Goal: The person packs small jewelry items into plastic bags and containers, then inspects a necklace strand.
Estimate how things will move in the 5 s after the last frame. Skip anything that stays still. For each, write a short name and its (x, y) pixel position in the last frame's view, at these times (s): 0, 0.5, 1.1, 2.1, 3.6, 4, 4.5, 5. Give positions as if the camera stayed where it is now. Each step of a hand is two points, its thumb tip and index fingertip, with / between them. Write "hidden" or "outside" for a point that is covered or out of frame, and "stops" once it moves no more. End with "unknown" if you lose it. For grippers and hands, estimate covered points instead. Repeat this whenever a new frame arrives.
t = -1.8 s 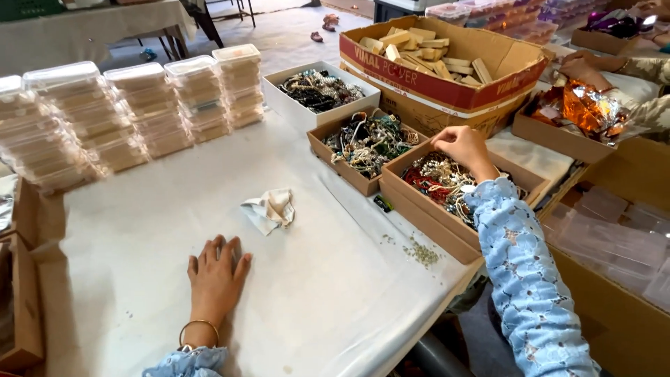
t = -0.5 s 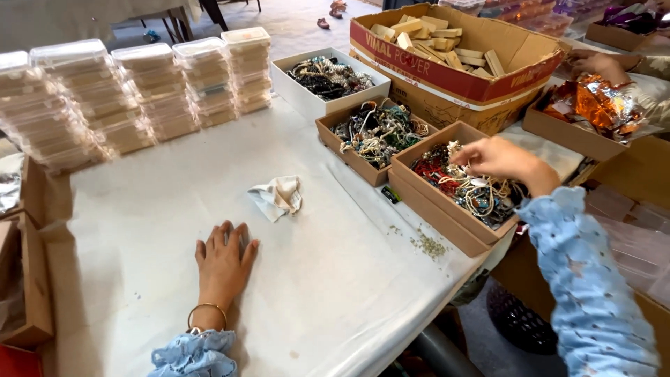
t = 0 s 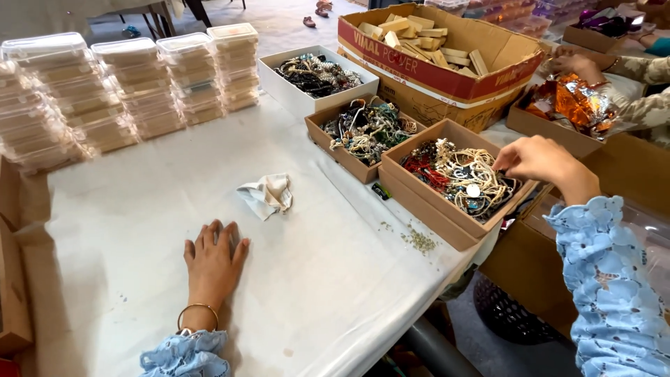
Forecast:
dark gold bead necklace: hidden hidden hidden (524, 111) (499, 112) hidden hidden hidden
right hand: (511, 175)/(497, 168) (477, 167)/(470, 163) (488, 166)/(479, 163) (576, 63)/(573, 66) (534, 71)/(532, 73) (485, 146)/(477, 142) (467, 175)/(467, 167) (510, 93)/(510, 93)

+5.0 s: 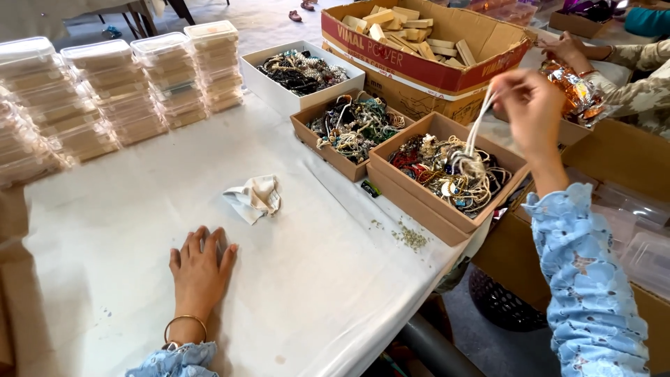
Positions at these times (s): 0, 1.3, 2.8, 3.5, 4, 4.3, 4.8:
pale translucent bead necklace: (472, 141) (448, 184) (234, 209) (210, 224) (210, 233) (220, 223) (220, 223)
left hand: (233, 249)/(218, 230) (233, 247)/(217, 229) (209, 239)/(210, 234) (158, 233)/(145, 226) (191, 246)/(187, 243) (191, 247)/(188, 244) (196, 246)/(194, 244)
right hand: (495, 86)/(496, 86) (456, 167)/(450, 164) (252, 182)/(252, 176) (259, 183)/(260, 179) (238, 235)/(232, 227) (252, 219)/(252, 208) (249, 213)/(243, 210)

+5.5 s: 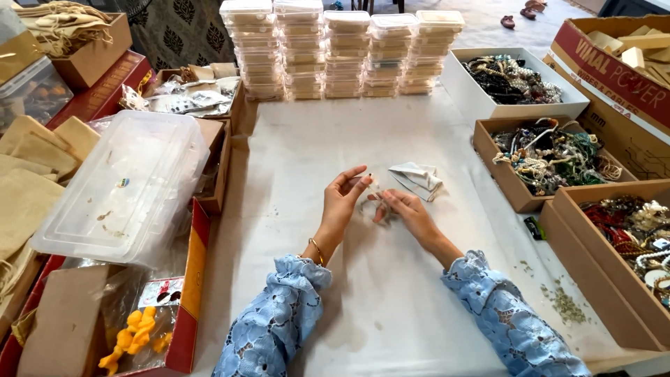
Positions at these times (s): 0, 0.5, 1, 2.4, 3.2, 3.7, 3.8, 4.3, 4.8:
small white cloth: (418, 179) (418, 179) (418, 179) (418, 179) (418, 179) (418, 179) (428, 170) (424, 170) (420, 182)
left hand: (367, 180)/(366, 169) (355, 183)/(360, 179) (356, 192)/(357, 187) (330, 187)/(329, 187) (334, 205)/(332, 199) (336, 204)/(331, 195) (333, 204)/(331, 197) (337, 206)/(333, 199) (338, 204)/(331, 204)
right hand: (388, 193)/(371, 199) (383, 203)/(378, 193) (382, 205)/(379, 194) (403, 212)/(398, 204) (420, 199)/(414, 188) (426, 183)/(425, 177) (424, 181)/(425, 165) (428, 180)/(420, 171) (437, 189)/(420, 179)

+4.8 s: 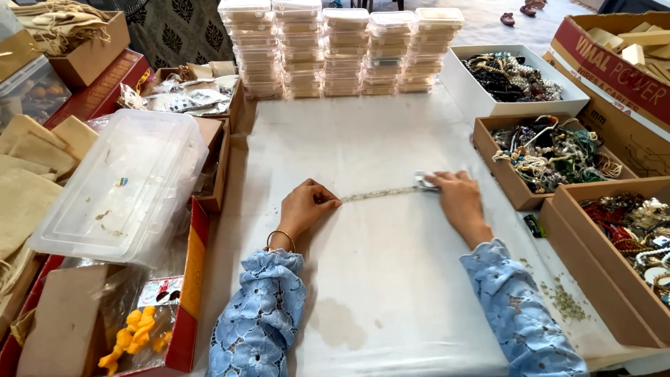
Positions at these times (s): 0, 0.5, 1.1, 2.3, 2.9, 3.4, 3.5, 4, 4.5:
small white cloth: (426, 182) (355, 205) (356, 206) (395, 179) (420, 173) (408, 181) (419, 178) (420, 183) (426, 186)
pale translucent bead necklace: (381, 193) (398, 191) (395, 187) (371, 193) (380, 186) (376, 190) stops
right hand: (438, 189)/(422, 178) (372, 216)/(361, 199) (383, 206)/(358, 188) (395, 188)/(386, 175) (424, 183)/(412, 171) (409, 191)/(398, 179) (420, 186)/(410, 173) (417, 189)/(413, 172) (418, 189)/(421, 184)

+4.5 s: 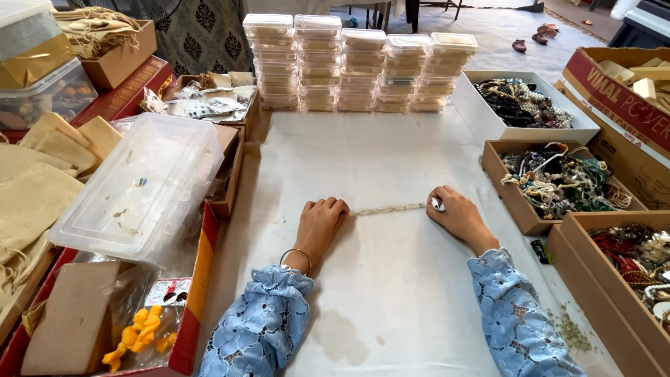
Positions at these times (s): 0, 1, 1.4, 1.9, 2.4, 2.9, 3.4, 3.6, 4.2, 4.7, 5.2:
small white cloth: (438, 204) (445, 200) (364, 223) (421, 194) (422, 200) (444, 193) (408, 204) (441, 197) (443, 201) (424, 193) (431, 199)
pale translucent bead necklace: (389, 208) (395, 208) (404, 207) (392, 209) (389, 210) (398, 208) (386, 212) (398, 209) stops
left hand: (344, 214)/(344, 212) (351, 218)/(348, 218) stops
right hand: (428, 207)/(432, 202) (434, 201)/(431, 195) (369, 226)/(367, 211) (423, 203)/(416, 187) (428, 208)/(415, 197) (438, 199)/(433, 187) (415, 213)/(397, 202) (448, 204)/(434, 192) (438, 204)/(436, 197) (423, 202)/(419, 191) (436, 208)/(422, 195)

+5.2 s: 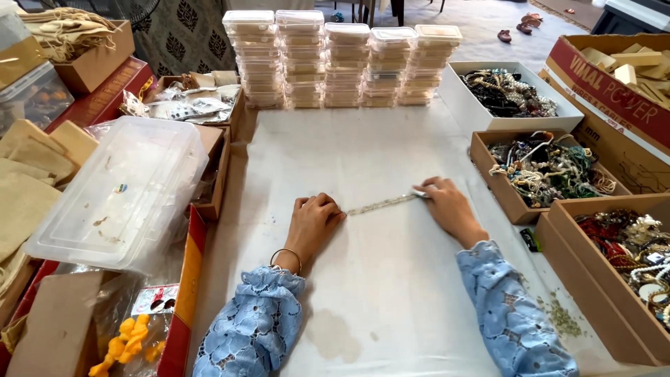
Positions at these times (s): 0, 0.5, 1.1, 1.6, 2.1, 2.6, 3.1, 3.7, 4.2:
small white cloth: (419, 193) (429, 193) (426, 195) (430, 195) (416, 181) (425, 191) (381, 207) (358, 220) (375, 203)
pale translucent bead necklace: (383, 203) (384, 203) (384, 203) (384, 202) (383, 202) (384, 201) (371, 205) (388, 198) (365, 209)
right hand: (424, 201)/(410, 189) (424, 196)/(424, 189) (426, 199)/(426, 187) (430, 195)/(423, 187) (411, 191)/(415, 175) (433, 197)/(420, 188) (397, 212)/(377, 203) (376, 222)/(356, 209) (393, 208)/(375, 193)

